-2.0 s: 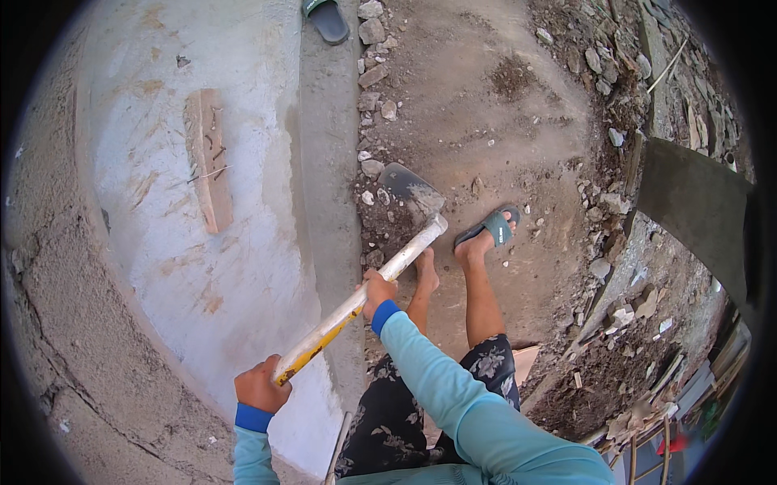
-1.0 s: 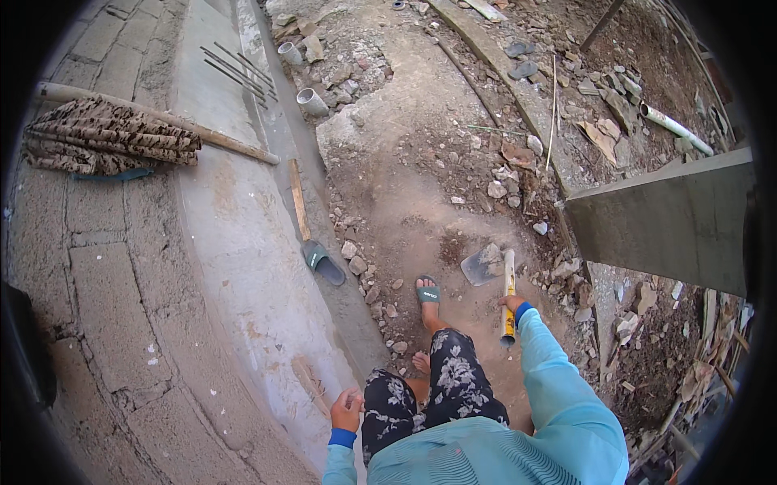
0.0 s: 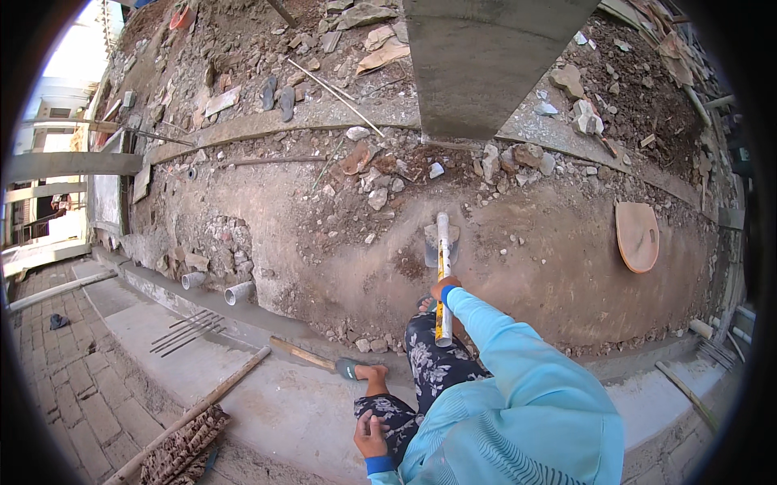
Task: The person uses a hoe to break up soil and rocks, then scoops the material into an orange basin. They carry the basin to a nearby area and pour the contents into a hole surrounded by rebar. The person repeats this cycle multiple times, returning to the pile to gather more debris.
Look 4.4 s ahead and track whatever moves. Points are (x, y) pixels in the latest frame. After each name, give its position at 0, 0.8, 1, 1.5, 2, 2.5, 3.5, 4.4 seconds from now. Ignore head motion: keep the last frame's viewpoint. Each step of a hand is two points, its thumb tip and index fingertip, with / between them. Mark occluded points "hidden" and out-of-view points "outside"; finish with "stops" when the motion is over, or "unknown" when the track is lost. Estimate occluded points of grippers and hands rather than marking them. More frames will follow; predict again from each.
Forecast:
hoe with white and yellow handle: (443, 264) (425, 267) (423, 260) (536, 229) (526, 214) (502, 202) (356, 243) (241, 301)
left hand: (375, 417)/(372, 412) (419, 327)/(419, 323) (411, 341)/(406, 329) (467, 279)/(469, 256) (459, 249)/(466, 224) (435, 220)/(443, 206) (300, 273)/(307, 257) (210, 335)/(213, 323)
right hand: (433, 288)/(442, 286) (416, 287)/(423, 291) (412, 274)/(413, 280) (521, 228)/(518, 231) (510, 211)/(506, 214) (491, 198)/(489, 200) (362, 238)/(363, 243) (247, 301)/(249, 304)

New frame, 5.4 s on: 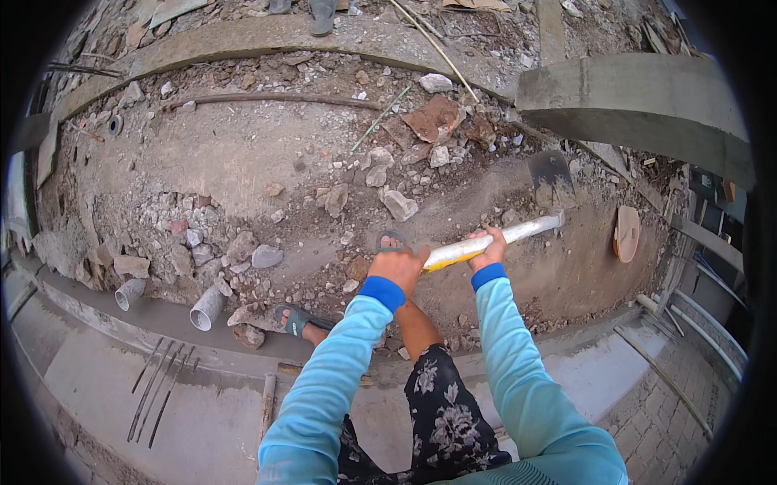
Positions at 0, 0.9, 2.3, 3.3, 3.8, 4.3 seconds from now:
hoe with white and yellow handle: (498, 239) (406, 256) (212, 349) (385, 275) (272, 337) (247, 364)
left hand: (410, 269)/(422, 248) (329, 387)/(317, 356) (208, 434)/(195, 414) (310, 325)/(310, 310) (229, 405)/(224, 385) (239, 447)/(226, 428)
right hand: (488, 225)/(488, 232) (367, 280)/(367, 285) (220, 330)/(224, 331) (406, 244)/(409, 247) (280, 310)/(283, 312) (245, 353)/(249, 350)

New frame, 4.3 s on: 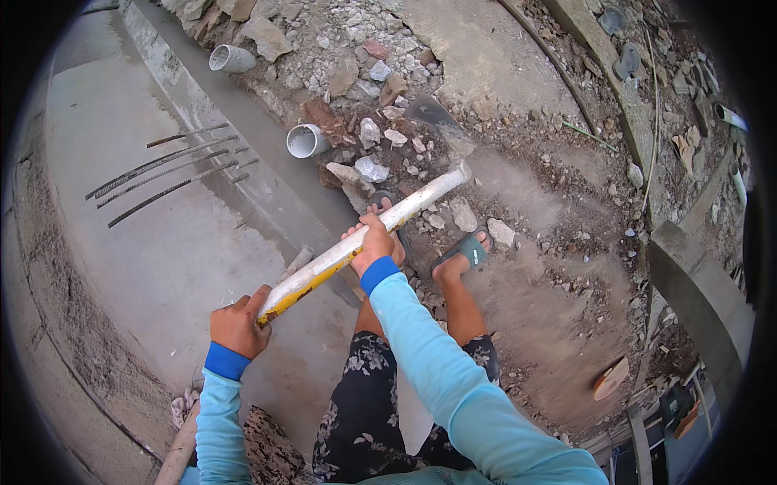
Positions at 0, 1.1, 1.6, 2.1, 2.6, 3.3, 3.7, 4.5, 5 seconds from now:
hoe with white and yellow handle: (376, 229) (354, 275) (450, 285) (404, 298) (411, 303) (390, 327) (537, 321) (564, 328) (589, 334)
left hand: (265, 318)/(272, 283) (280, 363)/(279, 338) (371, 350)/(373, 331) (330, 361)/(333, 339) (337, 376)/(336, 355) (319, 412)/(315, 393) (449, 361)/(461, 340) (494, 368)/(501, 347) (570, 323)/(572, 314)
right hand: (369, 214)/(371, 215) (351, 262)/(355, 261) (456, 256)/(458, 260) (410, 275)/(411, 276) (411, 282)/(411, 285) (375, 322)/(379, 323) (534, 306)/(531, 308) (556, 324)/(552, 325) (587, 322)/(582, 320)

